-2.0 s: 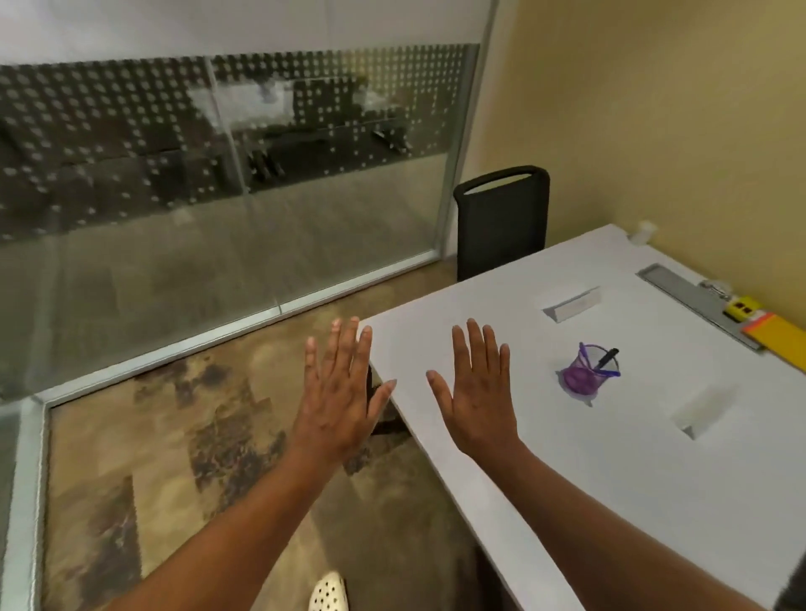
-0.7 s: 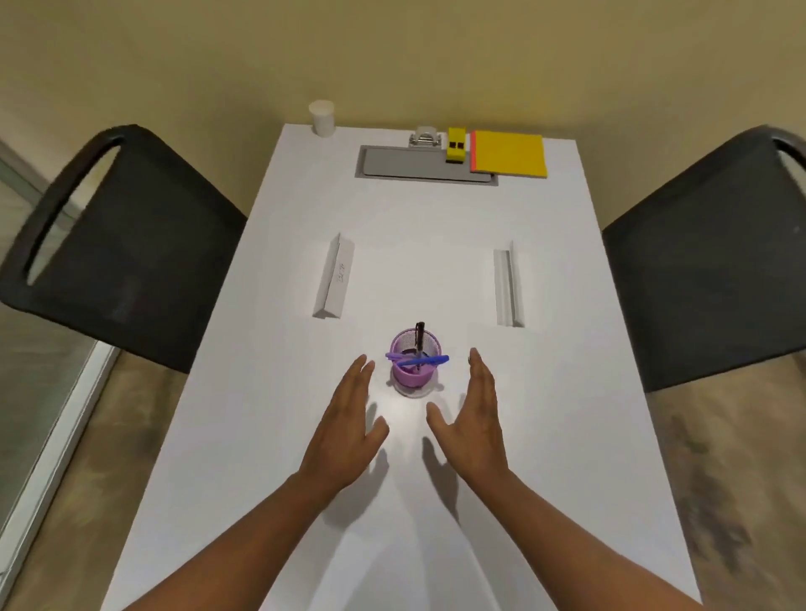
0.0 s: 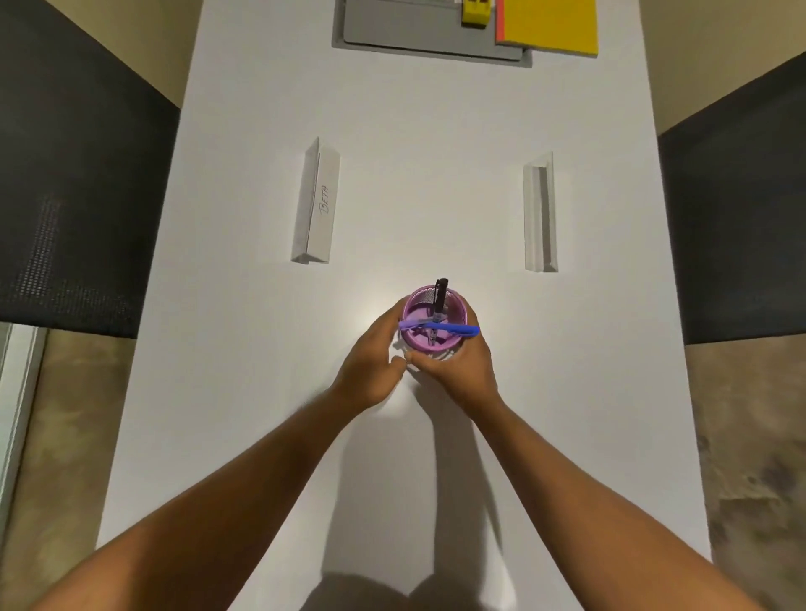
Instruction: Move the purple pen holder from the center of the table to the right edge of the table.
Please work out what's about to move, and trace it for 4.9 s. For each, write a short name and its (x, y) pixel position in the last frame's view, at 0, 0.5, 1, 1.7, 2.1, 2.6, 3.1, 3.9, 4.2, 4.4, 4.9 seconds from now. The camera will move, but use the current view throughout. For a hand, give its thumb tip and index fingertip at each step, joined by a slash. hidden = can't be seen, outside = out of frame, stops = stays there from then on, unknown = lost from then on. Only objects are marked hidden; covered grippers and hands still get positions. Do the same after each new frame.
purple mesh pen holder with pens: (433, 322) (437, 355) (265, 546) outside outside outside outside outside outside outside outside
left hand: (406, 358)/(407, 306) (390, 363)/(396, 341) (214, 537)/(272, 500) outside outside outside outside outside outside outside outside
right hand: (405, 352)/(444, 301) (407, 383)/(439, 327) outside/(242, 534) outside outside outside outside outside outside outside outside

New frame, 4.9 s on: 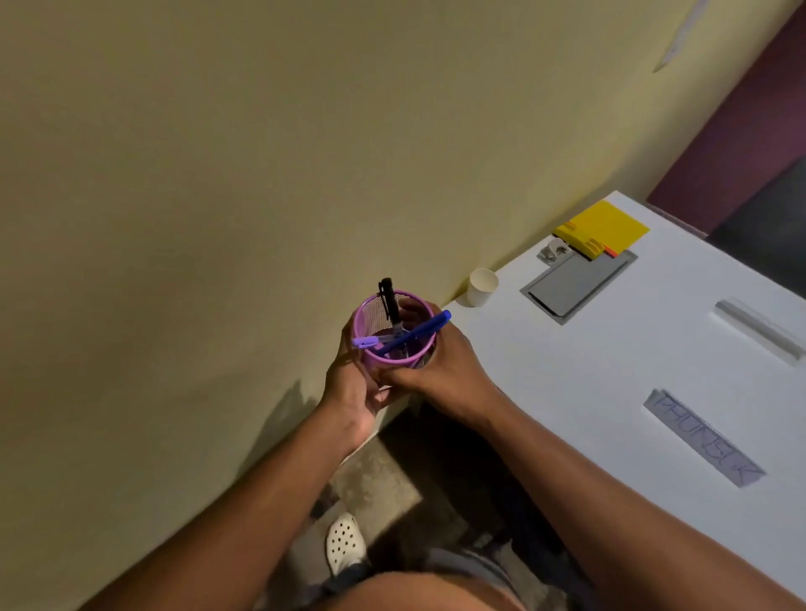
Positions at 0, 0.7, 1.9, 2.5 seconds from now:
purple mesh pen holder with pens: (394, 334) (519, 288) (539, 262) (532, 257)
left hand: (358, 327)/(393, 335) (495, 265)/(521, 297) (507, 354)/(526, 332) (504, 357)/(524, 336)
right hand: (368, 369)/(394, 301) (495, 300)/(523, 265) (524, 267)/(548, 254) (517, 269)/(542, 253)

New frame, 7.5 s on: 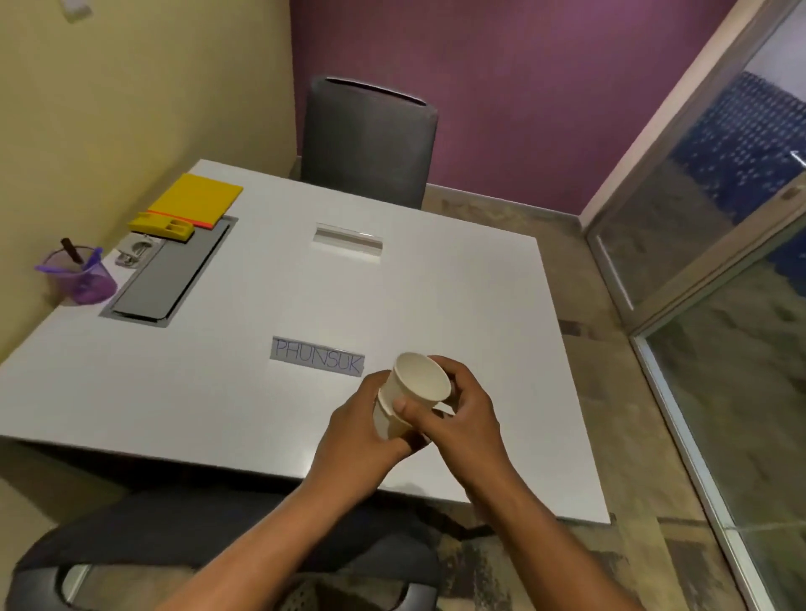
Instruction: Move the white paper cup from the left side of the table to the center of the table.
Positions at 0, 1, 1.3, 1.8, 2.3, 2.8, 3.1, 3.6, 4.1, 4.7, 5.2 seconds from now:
white paper cup: (418, 383) (392, 344) (389, 345) (386, 344) stops
white paper cup: (393, 416) (420, 400) (430, 412) (434, 406) (428, 429) (433, 444) (553, 466) outside outside outside (766, 253)
left hand: (418, 433)/(403, 378) (444, 407)/(401, 378) (454, 419)/(410, 387) (458, 415)/(416, 384) (455, 442)/(412, 405) (465, 458)/(417, 404) (581, 494)/(543, 420) outside outside outside (788, 259)/(755, 242)
right hand: (397, 402)/(421, 365) (389, 359)/(393, 328) (388, 359)/(394, 330) (386, 358)/(394, 328) (400, 377)/(414, 341) (462, 452)/(453, 417) (555, 512)/(580, 445) outside outside outside (754, 264)/(769, 246)

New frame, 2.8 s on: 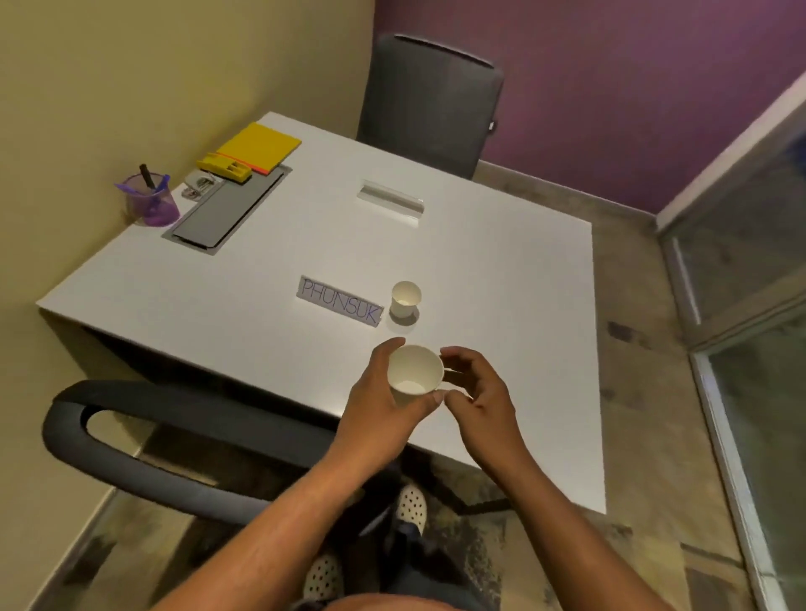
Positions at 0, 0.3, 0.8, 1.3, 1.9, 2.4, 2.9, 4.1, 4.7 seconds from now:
white paper cup: (414, 373) (531, 418) outside outside outside outside (786, 174) (602, 80) (541, 120)
left hand: (442, 391)/(407, 335) (553, 448)/(531, 372) outside outside outside outside outside/(771, 166) (614, 77)/(590, 78) (553, 109)/(530, 122)
right hand: (445, 392)/(441, 355) (522, 460)/(562, 399) outside outside outside outside (782, 185)/(787, 165) (610, 88)/(593, 75) (550, 133)/(528, 117)

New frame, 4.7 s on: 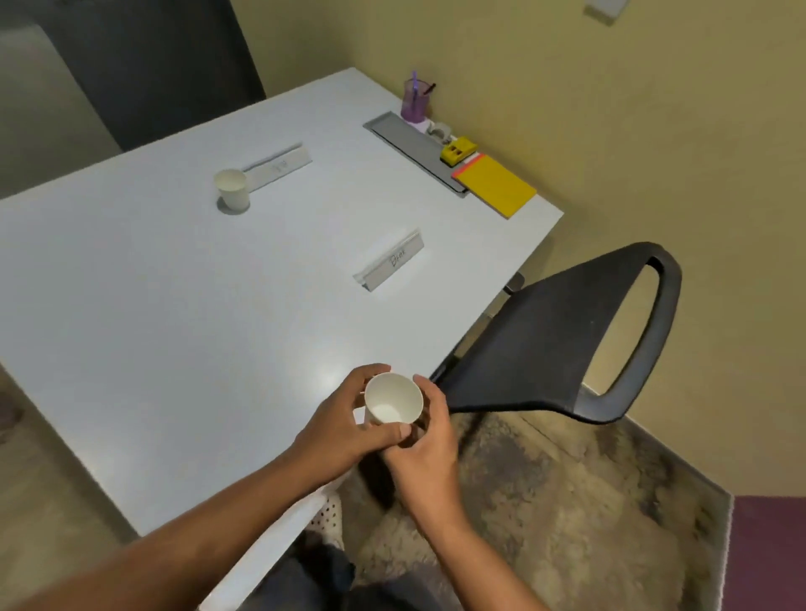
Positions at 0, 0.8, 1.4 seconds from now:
white paper cup: (393, 401) (326, 274) (334, 272)
left hand: (407, 428)/(389, 367) (346, 283)/(315, 263) (349, 282)/(323, 261)
right hand: (368, 429)/(410, 378) (346, 331)/(360, 310) (343, 337)/(362, 311)

